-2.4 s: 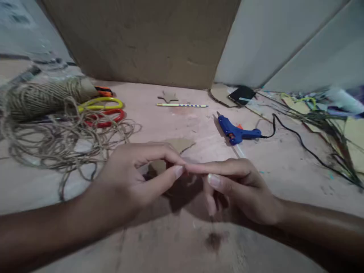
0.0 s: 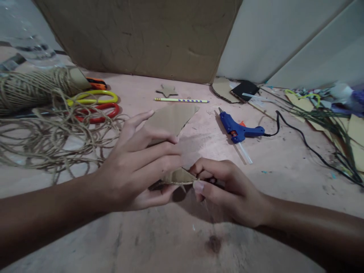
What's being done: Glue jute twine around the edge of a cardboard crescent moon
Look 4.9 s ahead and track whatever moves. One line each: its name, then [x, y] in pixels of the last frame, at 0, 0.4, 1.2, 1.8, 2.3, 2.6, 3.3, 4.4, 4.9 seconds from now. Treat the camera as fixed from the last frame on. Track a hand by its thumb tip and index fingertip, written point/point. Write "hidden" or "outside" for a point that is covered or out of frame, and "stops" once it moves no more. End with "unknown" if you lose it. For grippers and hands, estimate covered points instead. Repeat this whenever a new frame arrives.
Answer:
cardboard crescent moon: [166, 140] [168, 140] [167, 143] [168, 146] [170, 146] [170, 147] [168, 146] [184, 145] [188, 149]
left hand: [174, 180]/[183, 170] [175, 179]/[182, 170] [178, 181]/[179, 170] [177, 179]/[176, 169] [179, 180]/[180, 171] [180, 182]/[179, 172] [177, 179]/[178, 170] [162, 192]/[186, 195] [185, 184]/[183, 144]
right hand: [185, 190]/[196, 192] [182, 192]/[196, 192] [191, 186]/[202, 195] [188, 186]/[200, 196] [181, 186]/[197, 194] [182, 188]/[199, 193] [211, 151]/[208, 162] unknown

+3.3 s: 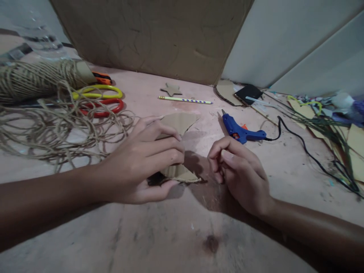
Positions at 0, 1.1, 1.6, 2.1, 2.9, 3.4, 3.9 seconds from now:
cardboard crescent moon: [171, 144] [186, 144] [190, 148] [194, 167] [198, 186] [192, 180] [188, 175]
blue hot glue gun: [238, 131] [238, 131] [238, 131] [238, 131] [243, 146] [223, 190] [211, 198]
jute twine strand: [175, 179] hidden [176, 177] [170, 177] [159, 177] stops
left hand: [178, 177]/[180, 168] [162, 189]/[186, 193] [186, 183]/[185, 143] [166, 184]/[189, 154] [156, 195]/[171, 165] [154, 188]/[155, 179] [155, 187]/[153, 181]

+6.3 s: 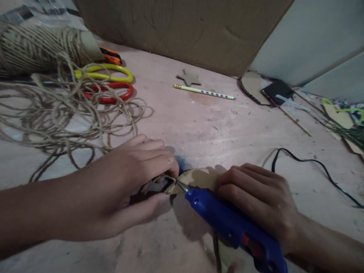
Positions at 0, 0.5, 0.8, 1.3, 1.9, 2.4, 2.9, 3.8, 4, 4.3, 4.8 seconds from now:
cardboard crescent moon: [204, 184] [206, 183] [206, 183] [206, 184] [206, 183] [208, 182] [209, 181] [213, 185] stops
blue hot glue gun: [234, 226] [233, 226] [234, 226] [233, 225] [234, 226] [235, 223] [237, 219] [239, 214] [239, 213] stops
left hand: [171, 191]/[167, 193] [162, 196]/[164, 211] [162, 201]/[181, 208] [160, 191]/[160, 211] [158, 193]/[169, 209] [160, 193]/[181, 208] [164, 195]/[164, 214] [162, 195]/[159, 214] [162, 191]/[161, 210] [161, 192]/[163, 211] [161, 190]/[177, 207]
right hand: [231, 216]/[217, 205] [236, 216]/[219, 206] [236, 214]/[221, 207] [230, 206]/[222, 208] [238, 216]/[221, 206] [227, 205]/[222, 204] [231, 204]/[221, 198] [231, 200]/[224, 196] [236, 203]/[225, 195] [236, 202]/[225, 194] [239, 204]/[231, 199]

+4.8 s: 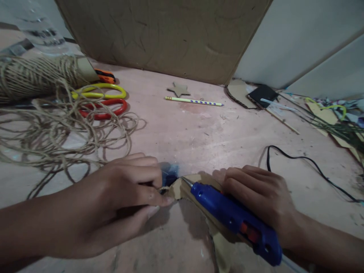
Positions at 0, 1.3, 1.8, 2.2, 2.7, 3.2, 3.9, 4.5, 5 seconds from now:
cardboard crescent moon: [207, 191] [204, 195] [203, 195] [204, 196] [204, 197] [205, 198] [214, 211] [203, 208] [206, 184]
blue hot glue gun: [235, 215] [237, 216] [240, 216] [241, 216] [246, 217] [249, 220] [250, 129] [253, 136] [253, 136]
jute twine strand: [165, 189] [165, 188] [165, 188] [166, 188] [166, 188] [165, 188] [167, 192] [185, 272] [193, 213]
left hand: [156, 199]/[172, 215] [160, 203]/[164, 222] [159, 202]/[168, 220] [161, 205]/[172, 219] [163, 205]/[181, 230] [160, 201]/[162, 221] [163, 208]/[167, 228] [170, 268]/outside [186, 208]/[173, 206]
right hand: [230, 208]/[225, 203] [235, 207]/[228, 202] [229, 205]/[230, 204] [235, 214]/[231, 205] [235, 204]/[233, 202] [237, 205]/[235, 209] [260, 136]/[252, 128] [219, 212]/[199, 187] [221, 227]/[214, 202]

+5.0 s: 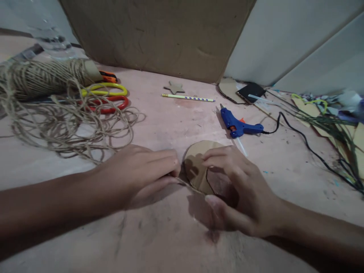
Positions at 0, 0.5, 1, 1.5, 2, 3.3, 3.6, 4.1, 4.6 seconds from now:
cardboard crescent moon: [196, 162] [197, 156] [199, 159] [199, 158] [198, 158] [189, 156] stops
jute twine strand: [185, 184] [192, 182] [193, 182] [193, 181] [192, 182] [189, 174] stops
left hand: [179, 179]/[169, 181] [182, 174]/[172, 184] [181, 174]/[176, 185] [185, 170]/[181, 181] [183, 172]/[180, 180] [181, 164]/[177, 174] [179, 164]/[173, 175] stops
right hand: [209, 196]/[201, 173] [211, 197]/[200, 171] [241, 191]/[234, 184] [225, 175]/[231, 180] [213, 207]/[210, 190] [224, 188]/[207, 180] [222, 189]/[203, 180] [219, 189]/[202, 179] [216, 191]/[199, 178]

